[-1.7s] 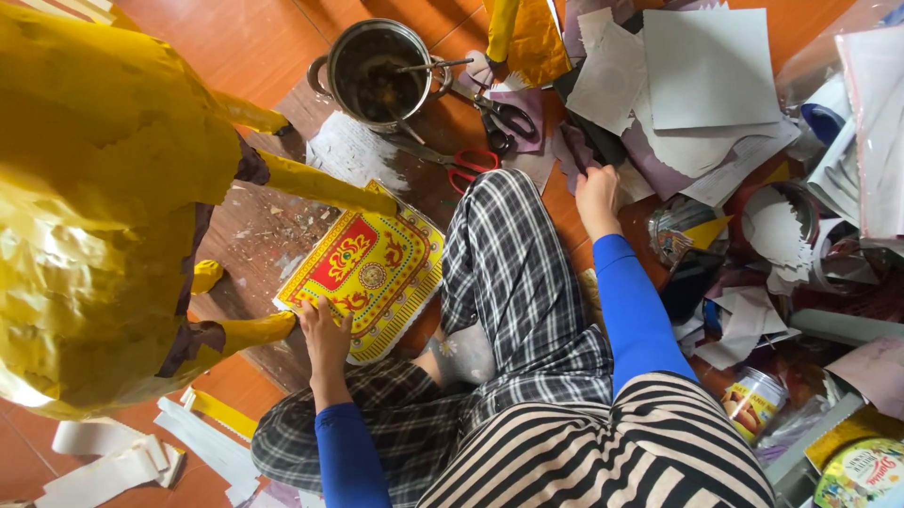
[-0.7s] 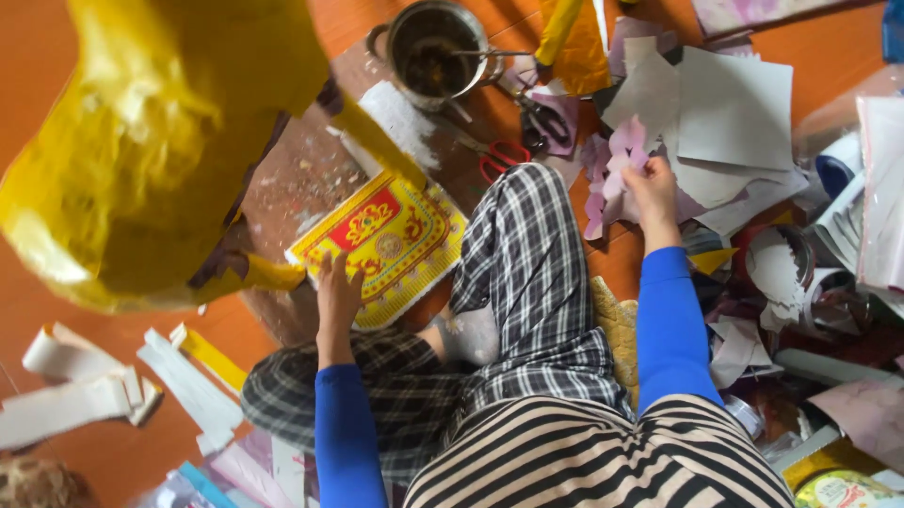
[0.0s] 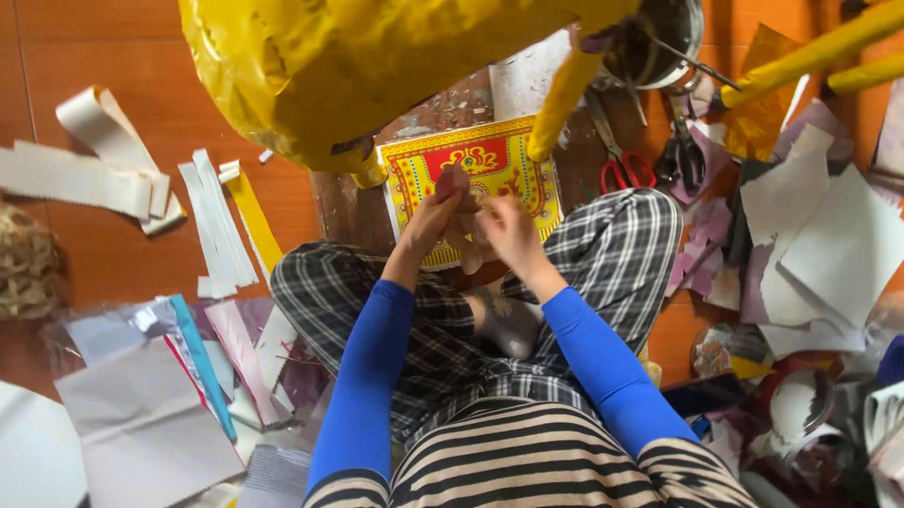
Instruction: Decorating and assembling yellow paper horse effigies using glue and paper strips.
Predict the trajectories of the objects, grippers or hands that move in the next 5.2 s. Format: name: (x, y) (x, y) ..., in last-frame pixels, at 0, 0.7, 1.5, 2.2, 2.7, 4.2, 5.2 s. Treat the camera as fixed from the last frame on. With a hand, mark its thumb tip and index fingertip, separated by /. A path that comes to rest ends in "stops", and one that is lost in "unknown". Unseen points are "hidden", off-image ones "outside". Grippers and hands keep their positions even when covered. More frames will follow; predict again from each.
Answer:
yellow paper horse: (374, 59) (374, 59) (374, 59) (374, 59) (446, 6) outside outside
purple paper cutout: (460, 205) (473, 188) (485, 192) (473, 182) (490, 210) (490, 210) hidden
red and yellow printed saddle sheet: (473, 190) (473, 190) (473, 190) (473, 190) (473, 190) (473, 190) (488, 207)
left hand: (458, 193)/(468, 190) (461, 175)/(461, 160) (491, 200)/(479, 158) (492, 258)/(487, 236) (416, 202)/(418, 195) (420, 189)/(415, 182) (488, 212)/(479, 188)
right hand: (476, 218)/(480, 202) (486, 218)/(484, 218) (480, 245)/(478, 227) (482, 183)/(483, 150) (470, 281)/(455, 267) (482, 244)/(484, 241) (517, 218)/(502, 195)

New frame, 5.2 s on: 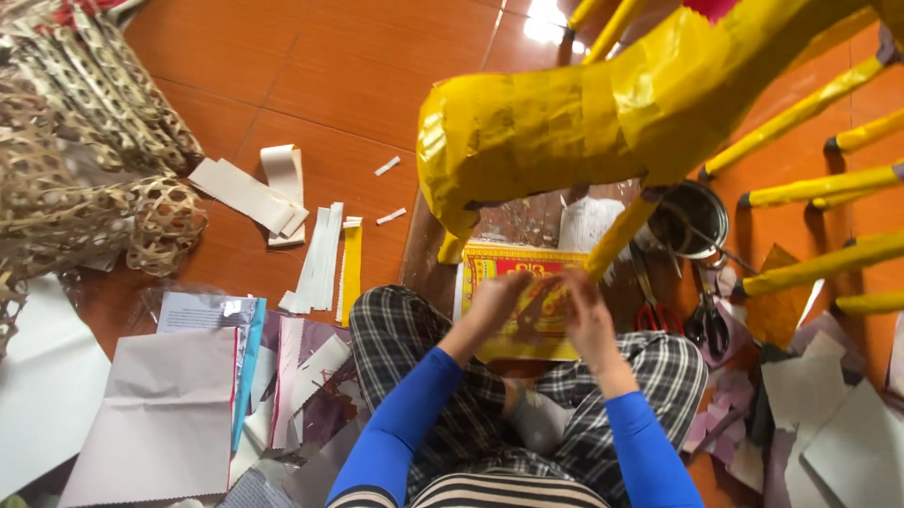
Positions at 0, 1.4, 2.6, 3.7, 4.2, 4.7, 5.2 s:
yellow paper horse: (558, 134) (558, 134) (563, 130) (572, 110) (551, 112) (541, 125) (563, 136)
purple paper cutout: hidden (548, 222) (543, 210) stops
red and yellow printed saddle sheet: (530, 299) (550, 220) (539, 211) (523, 195) (564, 205) stops
left hand: (529, 303)/(526, 282) (431, 191)/(424, 190) (583, 140)/(550, 85) (468, 87)/(466, 76) (441, 168)/(424, 89) (456, 156)/(435, 86) (379, 174)/(365, 156)
right hand: (553, 314)/(547, 291) (678, 190)/(670, 185) (661, 163)/(669, 165) (583, 164)/(582, 145) (427, 150)/(421, 62) (429, 116)/(433, 79) (428, 154)/(434, 107)

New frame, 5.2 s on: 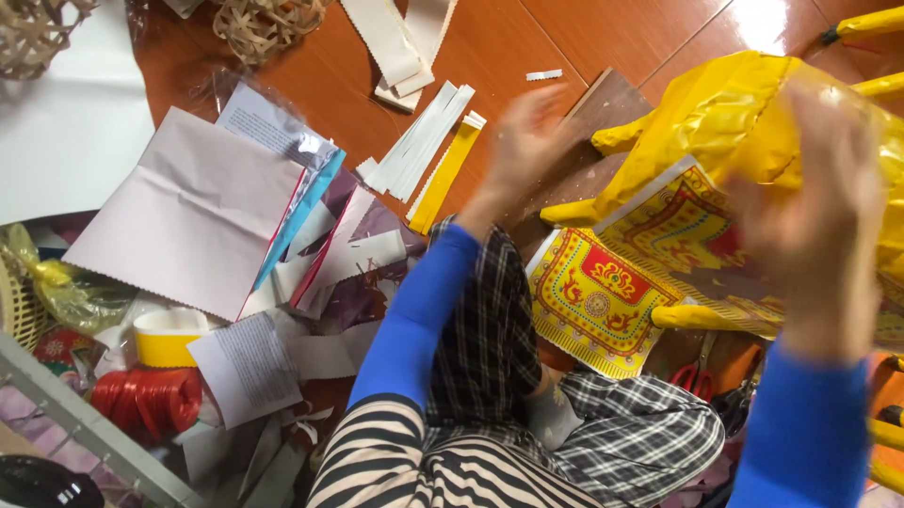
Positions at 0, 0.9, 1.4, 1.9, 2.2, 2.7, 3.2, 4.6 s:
yellow fringed paper strip: (446, 174) (445, 178) (424, 186) (421, 181) (549, 256) (649, 311) (650, 318) (555, 258)
thin dark glue stick: hidden hidden (854, 390) (803, 388) (752, 460) (729, 409) (729, 391) hidden
left hand: (572, 118)/(563, 85) (446, 140)/(447, 132) (406, 172)/(411, 167) (363, 177)/(362, 166) (515, 229)/(522, 210) (640, 281)/(655, 265) (637, 288)/(663, 268) (545, 224)/(562, 210)
right hand: (733, 169)/(791, 118) (710, 392)/(713, 386) (755, 363)/(760, 356) (742, 389)/(739, 373) (694, 425)/(700, 408) (652, 405)/(656, 381) (660, 401)/(666, 377) (583, 271)/(603, 245)

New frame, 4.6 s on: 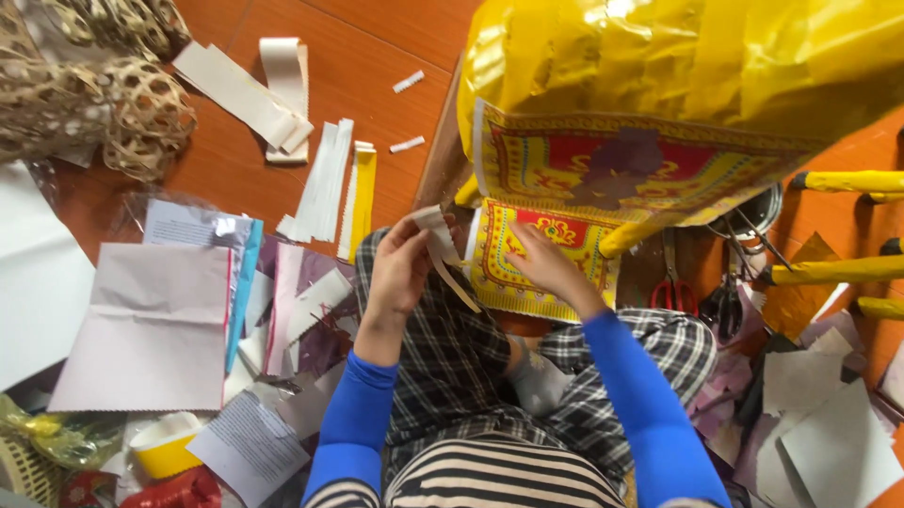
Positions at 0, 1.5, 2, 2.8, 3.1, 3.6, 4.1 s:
yellow paper horse: (636, 78) (738, 124) (719, 115) (714, 154) (670, 114) (669, 110) (635, 85)
yellow fringed paper strip: (445, 257) (588, 150) (566, 156) (605, 165) (576, 179) hidden hidden
left hand: (424, 229)/(435, 210) (620, 172)/(643, 144) (630, 180)/(653, 141) (601, 163)/(622, 115) (527, 157)/(538, 127) (484, 237)/(481, 214) (485, 200)/(479, 187)
right hand: (505, 251)/(513, 219) (539, 274)/(536, 265) (542, 273)/(540, 262) (546, 277)/(546, 260) (543, 269)/(547, 249) (489, 238)/(496, 217) (623, 245)/(637, 223)

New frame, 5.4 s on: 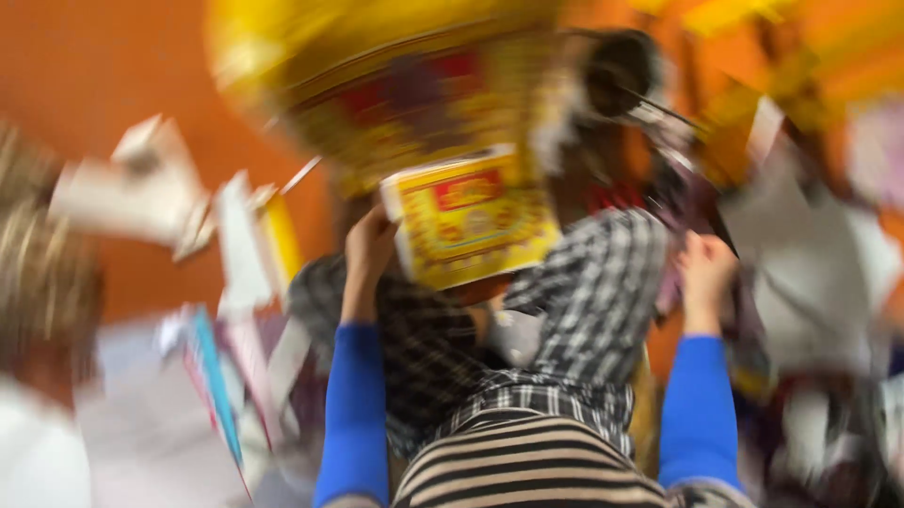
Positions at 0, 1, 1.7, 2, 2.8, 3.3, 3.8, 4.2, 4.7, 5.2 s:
colorful paper ornament with white back: hidden hidden hidden (752, 254) (757, 271) (601, 263) (525, 292) (529, 303) stops
white jagged-edged paper sheet: (800, 276) (800, 276) (817, 252) (810, 255) (763, 232) (776, 261) stops
left hand: (398, 219)/(395, 212) (415, 251)/(408, 245) (430, 245)/(424, 241) (427, 245)/(420, 239) (462, 240)/(463, 230) (533, 259)/(549, 248) (504, 287)/(513, 259) (511, 296)/(525, 268) (515, 298)/(521, 262) (514, 270)/(533, 249)
right hand: (690, 233)/(688, 245) (738, 249)/(741, 248) (738, 250)/(759, 247) (747, 255)/(747, 266) (794, 286)/(786, 286) (561, 309)/(559, 297) (614, 276)/(598, 265) (602, 274)/(603, 277) (608, 285)/(614, 284) (573, 302)/(581, 302)

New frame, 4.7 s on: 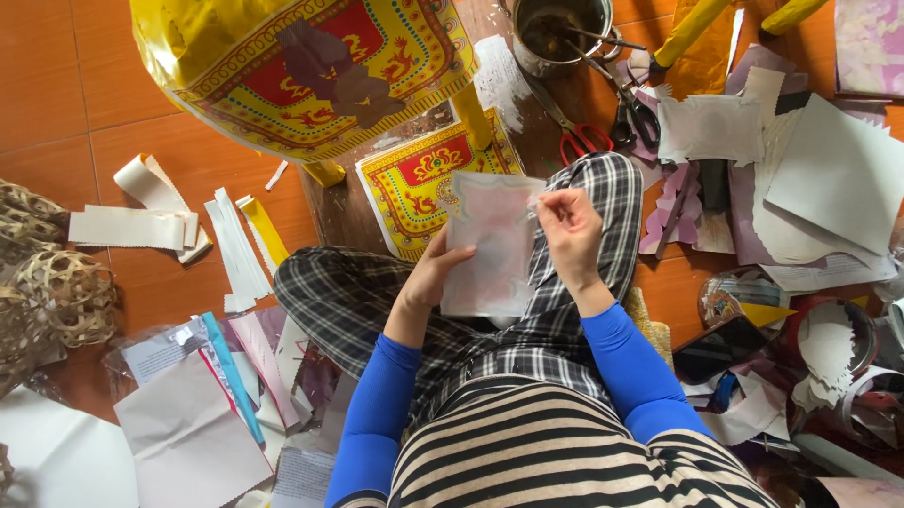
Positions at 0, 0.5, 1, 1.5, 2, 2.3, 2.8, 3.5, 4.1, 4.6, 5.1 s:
colorful paper ornament with white back: (489, 244) (477, 242) (482, 222) (476, 218) (496, 245) (500, 282) (493, 199) (442, 180) (438, 182) (429, 190) (418, 194)
long-handled glue brush: (609, 40) (609, 40) (609, 40) (609, 40) (609, 40) (609, 40) (609, 40) (609, 40) (609, 40) (609, 40) (576, 27)
left hand: (471, 249)/(469, 215) (451, 221)/(468, 197) (431, 211)/(452, 201) (464, 228)/(468, 215) (485, 256)/(490, 237) (500, 277)/(509, 256) (491, 238)/(502, 239) (437, 208)/(451, 200) (429, 200)/(447, 196) (426, 205)/(425, 195) (416, 203)/(410, 188)
right hand: (542, 202)/(547, 199) (510, 229)/(516, 226) (558, 248)/(555, 218) (529, 236)/(530, 232) (609, 213)/(614, 187) (484, 235)/(484, 227) (518, 188)/(514, 183) (469, 253)/(465, 244) (528, 231)/(524, 221) (617, 148)/(616, 131) (583, 54)/(586, 44)

